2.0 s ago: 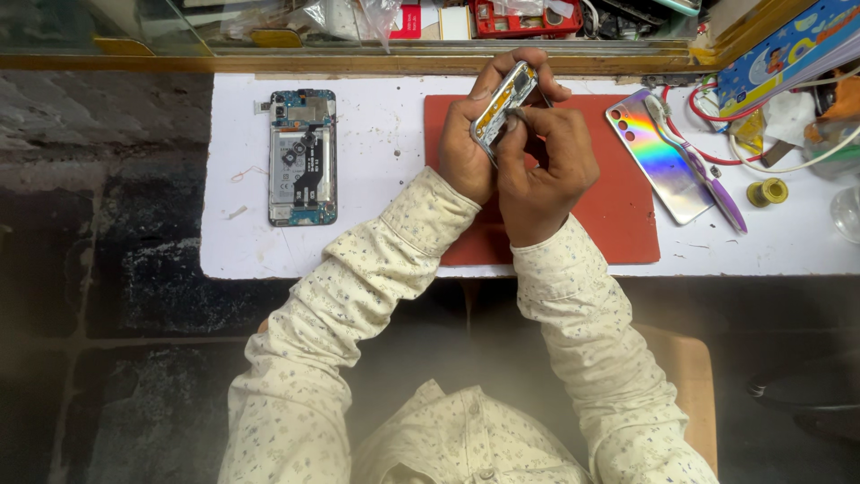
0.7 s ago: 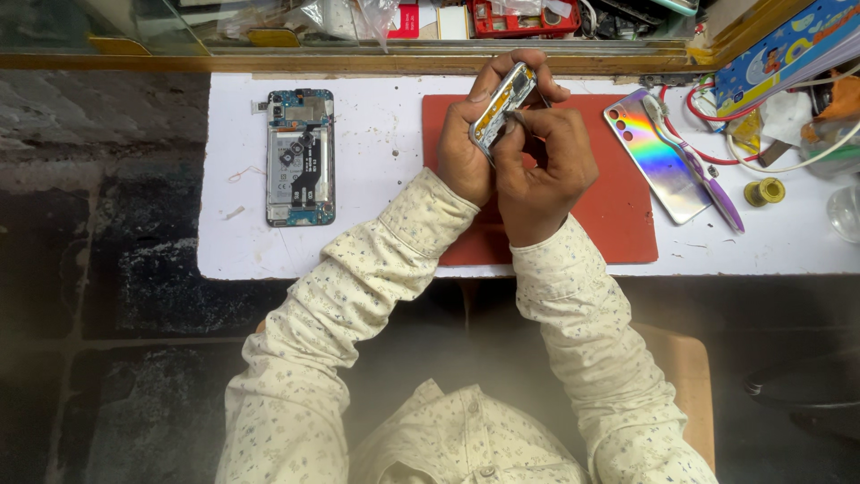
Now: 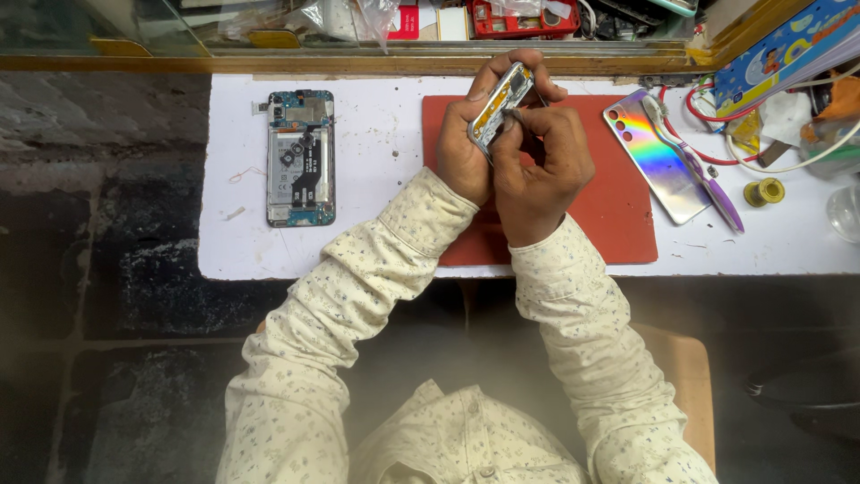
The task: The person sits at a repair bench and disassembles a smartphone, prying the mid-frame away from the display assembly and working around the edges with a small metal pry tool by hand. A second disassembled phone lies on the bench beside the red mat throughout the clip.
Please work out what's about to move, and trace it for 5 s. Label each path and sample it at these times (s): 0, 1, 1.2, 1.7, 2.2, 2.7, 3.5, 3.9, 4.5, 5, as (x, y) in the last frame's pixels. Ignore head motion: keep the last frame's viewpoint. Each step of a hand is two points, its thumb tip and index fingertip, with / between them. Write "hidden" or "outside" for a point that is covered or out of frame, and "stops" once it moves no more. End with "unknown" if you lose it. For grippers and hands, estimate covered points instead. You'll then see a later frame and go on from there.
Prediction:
silver phone mid-frame: (521, 137) (519, 138) (524, 136) (536, 141) stops
small metal pry tool: (508, 113) (508, 108) (527, 108) hidden hidden hidden hidden hidden hidden hidden
left hand: (478, 99)/(531, 68) (474, 98)/(527, 66) (475, 92)/(528, 55) (488, 81)/(533, 51) (511, 91)/(520, 54) (512, 88)/(520, 59) (513, 86)/(514, 72) (513, 82)/(512, 73) (510, 74)/(509, 79) (506, 91)/(513, 54)
right hand: (510, 120)/(517, 120) (510, 117)/(515, 119) (530, 118)/(532, 117) (568, 104)/(570, 109) (571, 103)/(578, 107) (569, 107)/(578, 107) (566, 108)/(574, 113) (563, 111)/(570, 114) (564, 106)/(571, 113) (567, 104)/(575, 110)

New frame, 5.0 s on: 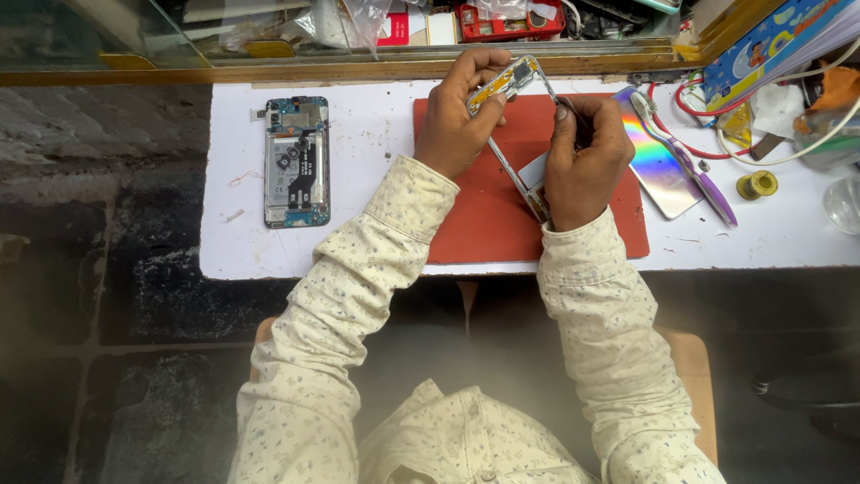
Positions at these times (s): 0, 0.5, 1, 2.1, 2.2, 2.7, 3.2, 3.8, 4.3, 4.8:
left hand: (501, 93)/(507, 57) (503, 85)/(495, 90) (509, 82)/(492, 95) (509, 85)/(498, 95) (509, 82)/(495, 95) (503, 83)/(513, 93) (510, 83)/(501, 93) (506, 88)/(504, 98) (509, 82)/(489, 93) (494, 72)/(487, 93)

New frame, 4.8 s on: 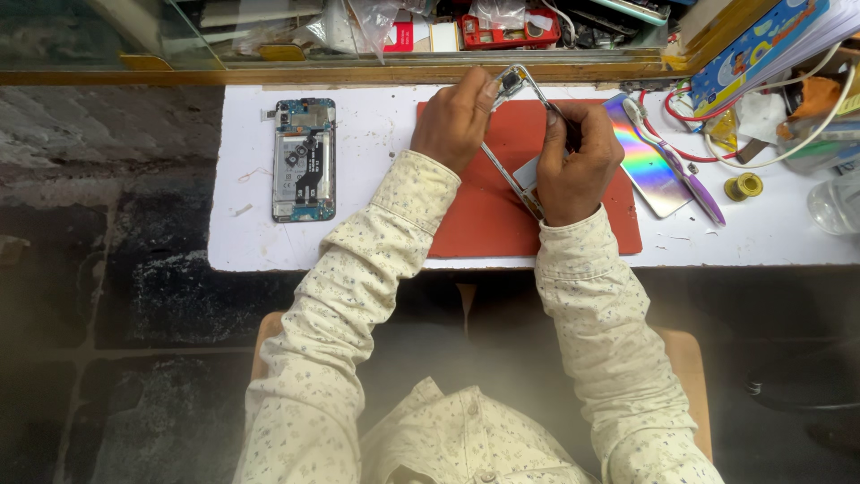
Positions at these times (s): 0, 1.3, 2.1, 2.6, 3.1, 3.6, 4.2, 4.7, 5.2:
left hand: (493, 80)/(485, 101) (503, 92)/(494, 96) (501, 98)/(492, 96) (496, 98)/(486, 95) (502, 97)/(490, 94) (501, 96)/(485, 90) (506, 96)/(493, 95) (487, 96)/(478, 91) (463, 76)/(455, 74)

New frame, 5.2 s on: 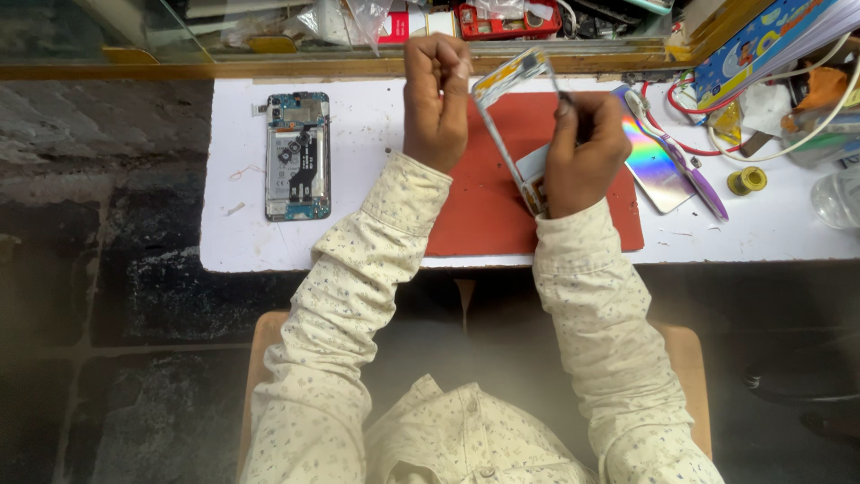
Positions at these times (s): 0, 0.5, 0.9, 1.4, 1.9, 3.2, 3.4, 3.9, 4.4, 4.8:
silver phone mid-frame: (536, 129) (706, 138) (795, 170) (792, 174) (786, 167) (530, 145) stops
left hand: (460, 67)/(452, 65) (513, 157)/(487, 94) (558, 243)/(568, 188) (581, 246)/(571, 188) (575, 342)/(564, 335) (495, 106)/(497, 79) (498, 98)/(496, 84) (493, 108)/(501, 67) (492, 99)/(474, 111) (489, 90)/(478, 112)
right hand: (567, 103)/(571, 105) (741, 120)/(749, 128) (840, 147)/(825, 166) (840, 160)/(822, 174) (807, 156)/(808, 171) (541, 107)/(548, 105) stops

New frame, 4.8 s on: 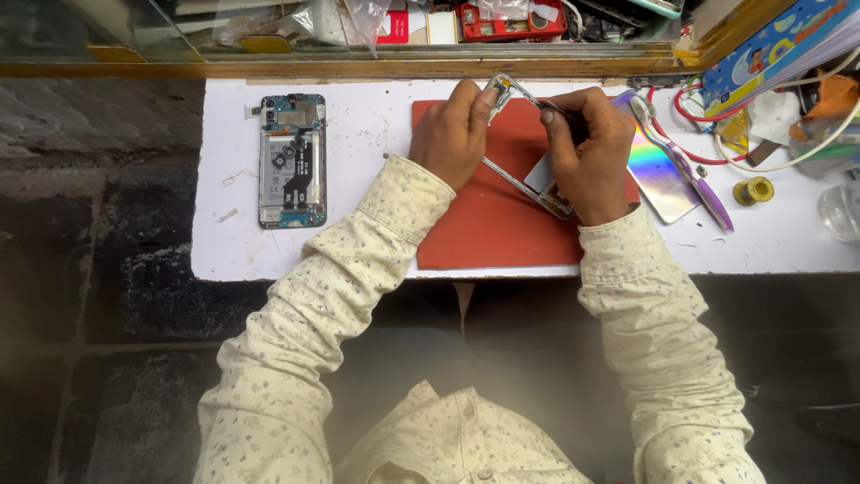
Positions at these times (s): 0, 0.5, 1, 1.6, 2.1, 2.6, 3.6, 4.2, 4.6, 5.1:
left hand: (490, 91)/(478, 113) (489, 101)/(486, 119) (494, 105)/(482, 120) (498, 101)/(475, 116) (452, 77)/(509, 65) (443, 85)/(510, 77) (441, 89)/(529, 94) stops
right hand: (546, 110)/(552, 108) (548, 112)/(556, 110) (547, 115)/(553, 112) (549, 114)/(554, 113) (543, 112)/(550, 111) (509, 132)/(512, 118) (513, 142)/(516, 129) stops

